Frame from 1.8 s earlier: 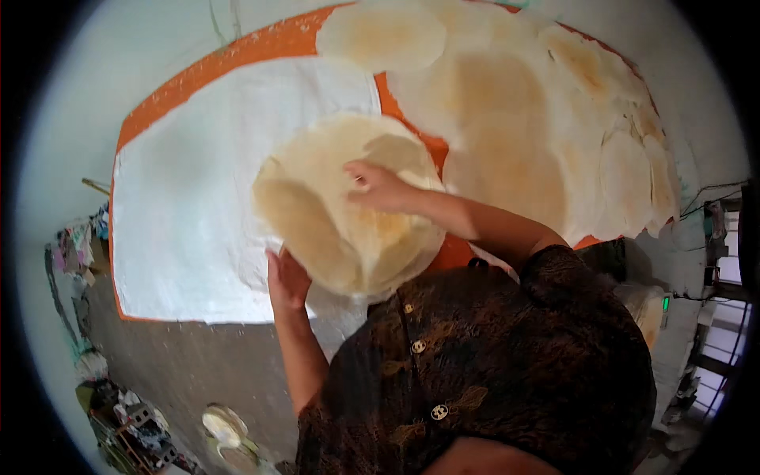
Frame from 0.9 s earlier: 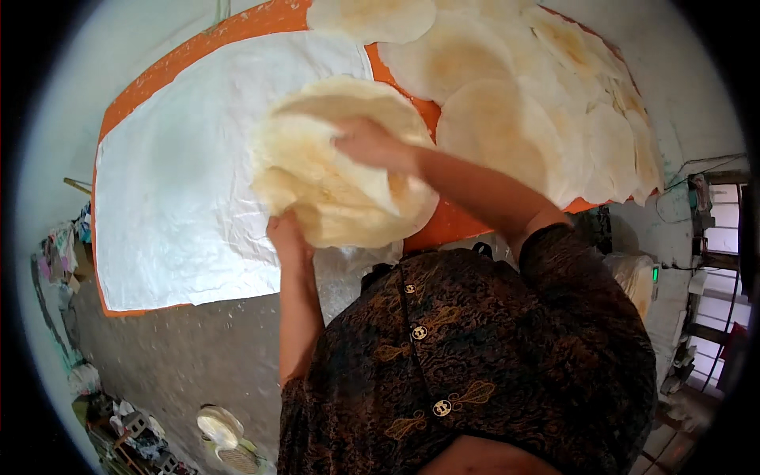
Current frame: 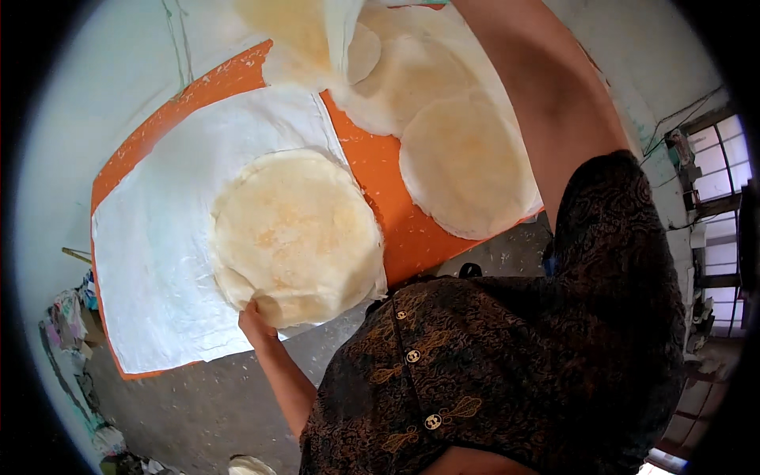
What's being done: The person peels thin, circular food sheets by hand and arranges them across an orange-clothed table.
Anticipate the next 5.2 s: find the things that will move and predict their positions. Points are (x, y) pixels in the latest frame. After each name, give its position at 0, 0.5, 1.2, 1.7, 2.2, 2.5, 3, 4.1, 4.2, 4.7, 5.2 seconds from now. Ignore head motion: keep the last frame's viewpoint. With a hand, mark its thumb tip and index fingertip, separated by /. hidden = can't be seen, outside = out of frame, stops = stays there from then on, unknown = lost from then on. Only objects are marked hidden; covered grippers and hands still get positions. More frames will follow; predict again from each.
thin round food sheet: (297, 30) (388, 104) stops
thin round food sheet: (294, 235) (298, 239) (289, 233) (289, 230) (288, 233) (292, 223) (364, 130) (418, 187) (424, 179) (477, 137) (570, 42)
thin round food sheet: hidden hidden hidden hidden hidden (278, 280) (254, 236) (263, 238) (267, 239) (310, 208) (546, 93)
left hand: (252, 299)/(255, 298) (249, 297)/(251, 288) (264, 285)/(263, 274) (265, 285)/(264, 278) (270, 277)/(271, 269) (249, 284)/(249, 280) (201, 286)/(208, 284) (215, 290)/(218, 280) (203, 276)/(211, 262) (254, 182)/(241, 163) (534, 59)/(490, 37)
right hand: outside (435, 134)/(451, 123) (293, 279)/(291, 278) (289, 270)/(287, 254) (292, 276)/(288, 258) (285, 242)/(280, 231) (444, 79)/(445, 79) (468, 216)/(467, 215) (478, 200)/(475, 197) (547, 90)/(541, 81) (608, 59)/(605, 55)

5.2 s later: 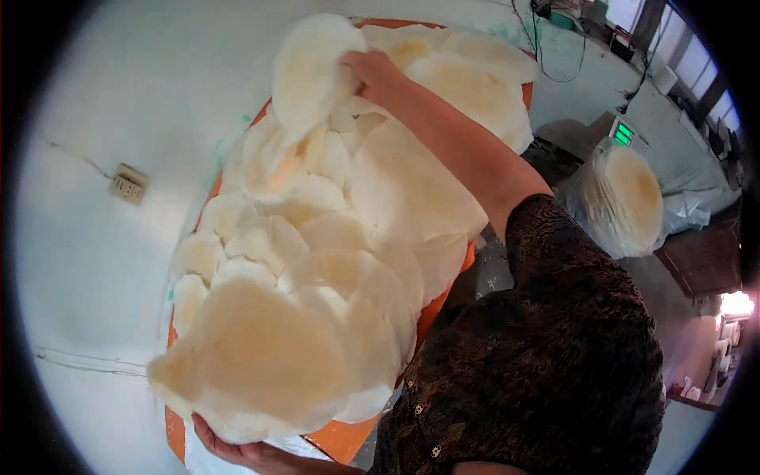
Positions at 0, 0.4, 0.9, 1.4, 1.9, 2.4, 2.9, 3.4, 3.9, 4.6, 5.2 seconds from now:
thin round food sheet: (311, 83) (361, 118) stops
thin round food sheet: (255, 360) (337, 310) (348, 298) (319, 282) (390, 210) (498, 119) (523, 53) (361, 22) (400, 33) stops
thin round food sheet: hidden hidden hidden (326, 308) (367, 278) (358, 226) (368, 212) (384, 216) (378, 202) (406, 140) (351, 44)
left hand: (203, 418)/(189, 396) (280, 349)/(286, 338) (306, 329)/(304, 314) (324, 312)/(322, 301) (329, 274)/(322, 254) (283, 234)/(279, 217) (337, 187)/(311, 181) (412, 129)/(343, 167) (403, 129)/(364, 134) (330, 143)/(317, 145) (365, 102)/(360, 106)
right hand: (343, 59)/(339, 55) (405, 150)/(411, 147) (324, 339)/(311, 311) (349, 295)/(331, 291) (392, 200)/(381, 203) (531, 69)/(518, 66) (490, 11)/(481, 9) (414, 22)/(410, 14) (415, 45)/(406, 44) (417, 59)/(422, 61) (380, 58)/(376, 60)

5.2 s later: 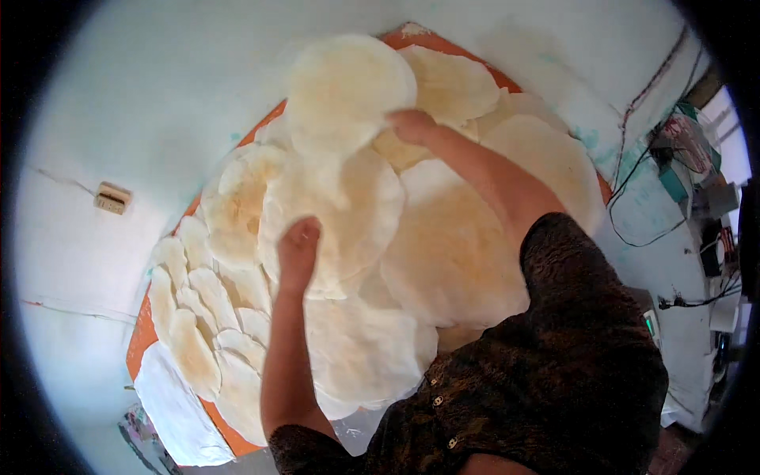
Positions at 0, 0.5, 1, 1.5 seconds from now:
thin round food sheet: (350, 97) (319, 220) stops
left hand: (314, 227)/(313, 223) (343, 351)/(342, 342) outside outside
right hand: (389, 125)/(385, 123) (377, 162)/(378, 158) (273, 413)/(274, 406) (237, 433)/(242, 432)

